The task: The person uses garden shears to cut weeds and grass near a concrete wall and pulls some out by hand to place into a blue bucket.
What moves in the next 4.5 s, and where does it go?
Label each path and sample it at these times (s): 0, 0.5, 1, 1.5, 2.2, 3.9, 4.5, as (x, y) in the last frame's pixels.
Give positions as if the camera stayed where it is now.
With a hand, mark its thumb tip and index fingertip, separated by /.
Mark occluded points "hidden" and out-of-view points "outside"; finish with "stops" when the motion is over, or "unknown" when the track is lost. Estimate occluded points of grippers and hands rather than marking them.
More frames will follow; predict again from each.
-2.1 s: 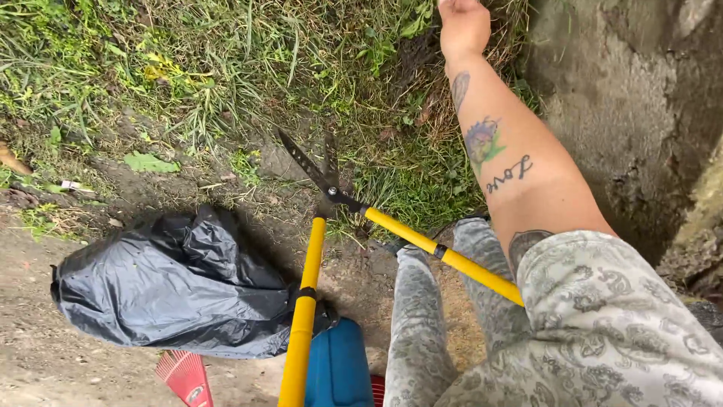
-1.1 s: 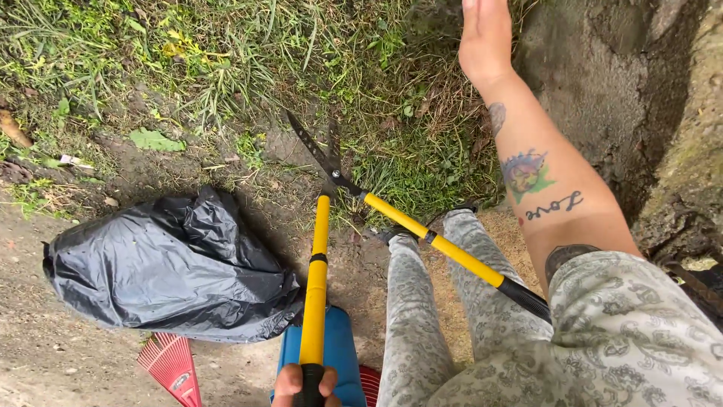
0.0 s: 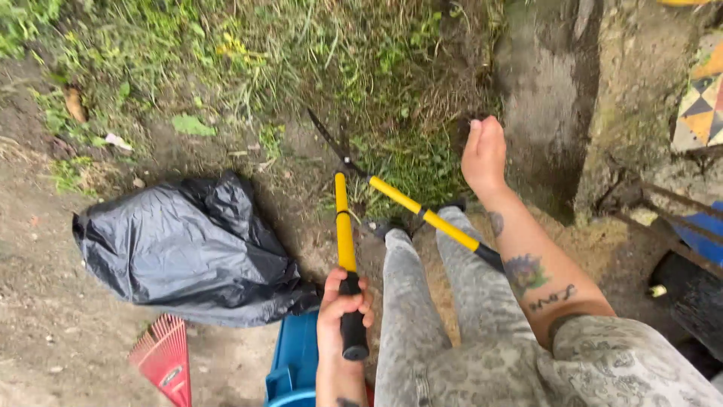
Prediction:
yellow-handled garden shears: (346, 163) (351, 194) (344, 186) (331, 180) (331, 177) (312, 189) (337, 182)
weed clump with muddy roots: (464, 127) (428, 196) (379, 290) (255, 303) (254, 262) hidden hidden
left hand: (359, 299)/(345, 273) (386, 301)/(367, 278) (371, 292)/(375, 290) (377, 277)/(383, 277) (380, 269)/(383, 266) (378, 276)/(376, 273) (359, 283)/(360, 283)
right hand: (478, 116)/(484, 128) (448, 206)/(456, 214) (382, 249)/(382, 259) (307, 333)/(284, 323) (289, 262)/(279, 251) (130, 174)/(117, 147) (448, 173)/(456, 179)

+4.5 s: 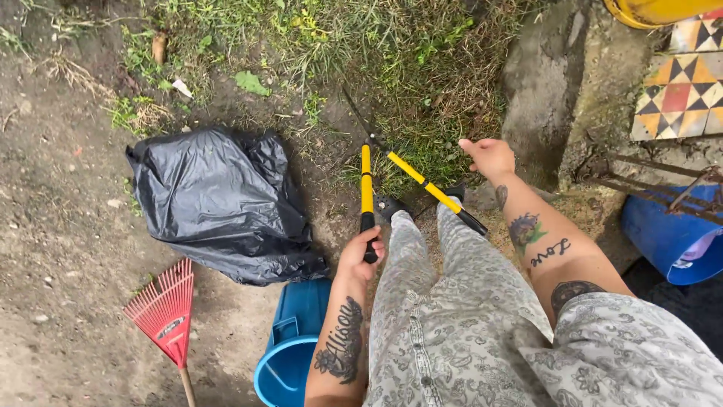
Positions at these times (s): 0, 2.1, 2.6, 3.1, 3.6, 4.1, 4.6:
yellow-handled garden shears: (372, 140) (392, 77) (401, 64) (420, 44) (418, 27) (414, 16) (410, 25)
left hand: (377, 230)/(377, 232) (320, 146)/(315, 142) (346, 125)/(338, 125) (384, 96)/(365, 105) (402, 85)/(381, 95) (411, 69)/(396, 76) (409, 81)/(395, 89)

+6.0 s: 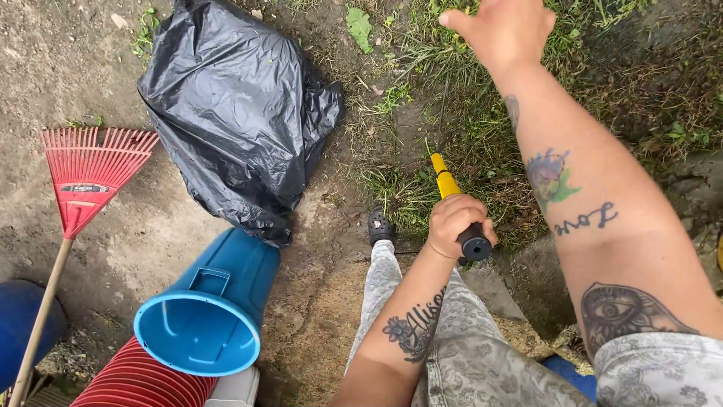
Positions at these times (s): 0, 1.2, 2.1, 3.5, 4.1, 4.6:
yellow-handled garden shears: (445, 179) (458, 169) (443, 158) (505, 227) (655, 243) outside
left hand: (489, 216)/(479, 217) (297, 185)/(288, 188) (274, 191)/(274, 200) (338, 304)/(339, 268) outside/(668, 345) outside

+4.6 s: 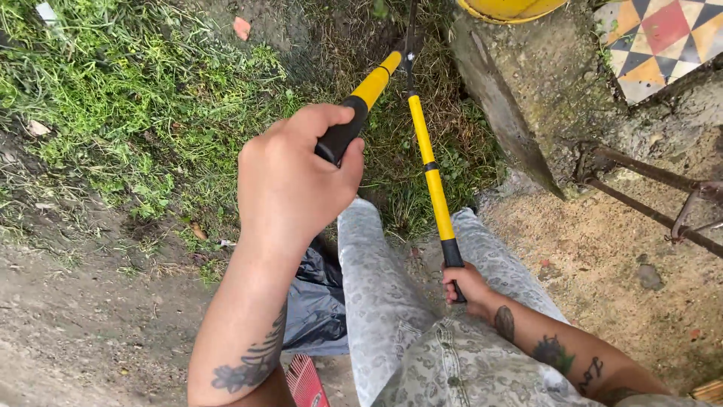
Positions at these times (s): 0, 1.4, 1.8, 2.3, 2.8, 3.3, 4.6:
yellow-handled garden shears: (408, 59) (409, 30) (424, 74) (447, 106) (457, 95) (446, 121) (429, 86)
left hand: (360, 148)/(347, 118) (416, 107)/(396, 106) (385, 201)/(371, 205) (340, 225)/(333, 219) (343, 232)/(324, 224) (354, 282)/(344, 273) (410, 269)/(404, 259)
right hand: (444, 281)/(448, 278) (382, 218)/(382, 219) (466, 270)/(468, 268) (505, 274)/(505, 267) (491, 206)/(505, 200) (473, 189)/(485, 190) (378, 168)/(398, 167)

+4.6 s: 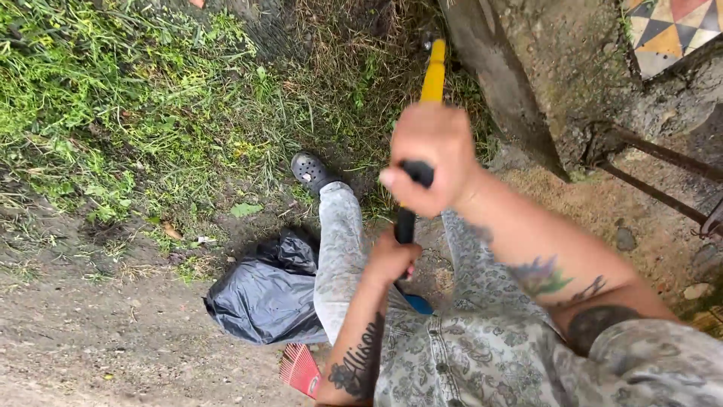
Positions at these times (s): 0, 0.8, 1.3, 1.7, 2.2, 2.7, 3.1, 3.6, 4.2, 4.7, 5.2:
yellow-handled garden shears: (433, 51) (439, 105) (409, 111) (368, 142) (326, 113) (396, 127) (406, 107) (405, 90) (406, 86) (410, 99) (387, 141)
left hand: (417, 255)/(409, 244) (378, 283)/(366, 267) (324, 301)/(314, 274) (285, 343)/(270, 309) (269, 323)/(253, 300) (311, 302)/(305, 276) (314, 289)/(311, 265) (295, 252)/(287, 229) (401, 273)/(388, 265) (418, 308)/(400, 297) (418, 333)/(402, 322)
right hand: (390, 168)/(414, 163) (465, 277)/(471, 270) (675, 212)/(635, 201) (702, 275)/(657, 257) (502, 261)/(511, 242) (544, 288)/(548, 286) (558, 280)/(563, 268) (561, 251)/(541, 228) (430, 263)/(442, 240) (514, 296)/(509, 255) (505, 318)/(501, 271)

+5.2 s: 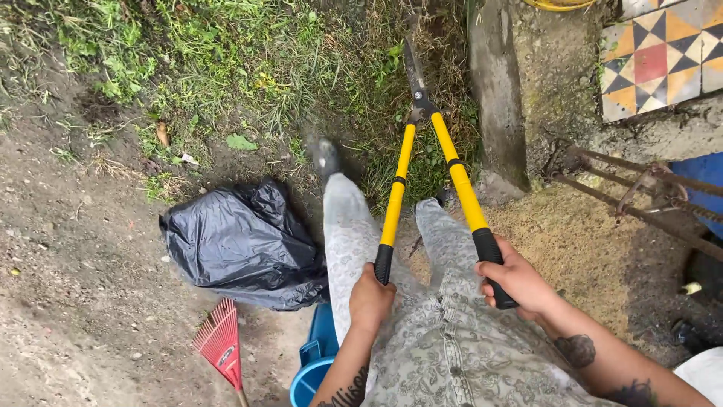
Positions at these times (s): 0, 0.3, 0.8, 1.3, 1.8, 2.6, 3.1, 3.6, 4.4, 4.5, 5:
yellow-handled garden shears: (419, 98) (396, 97) (381, 154) (390, 158) (417, 44) (409, 18) outside (401, 11) (408, 28) (409, 19) (409, 17)
left hand: (389, 287)/(376, 275) (366, 293)/(351, 282) (319, 342)/(304, 325) (315, 310)/(305, 304) (320, 199)/(310, 189) (304, 174)/(294, 156) (296, 156)/(280, 132) (368, 201)/(349, 183) (325, 207)/(318, 183) (327, 199)/(320, 175) (339, 206)/(320, 165)
right hand: (476, 269)/(480, 237) (459, 292)/(463, 252) (519, 325)/(530, 292) (497, 304)/(506, 280) (477, 218)/(486, 202) (462, 199)/(467, 181) (453, 186)/(452, 172) (431, 192)/(440, 181) (464, 211)/(470, 188) (466, 205)/(472, 183) (436, 221)/(436, 204)

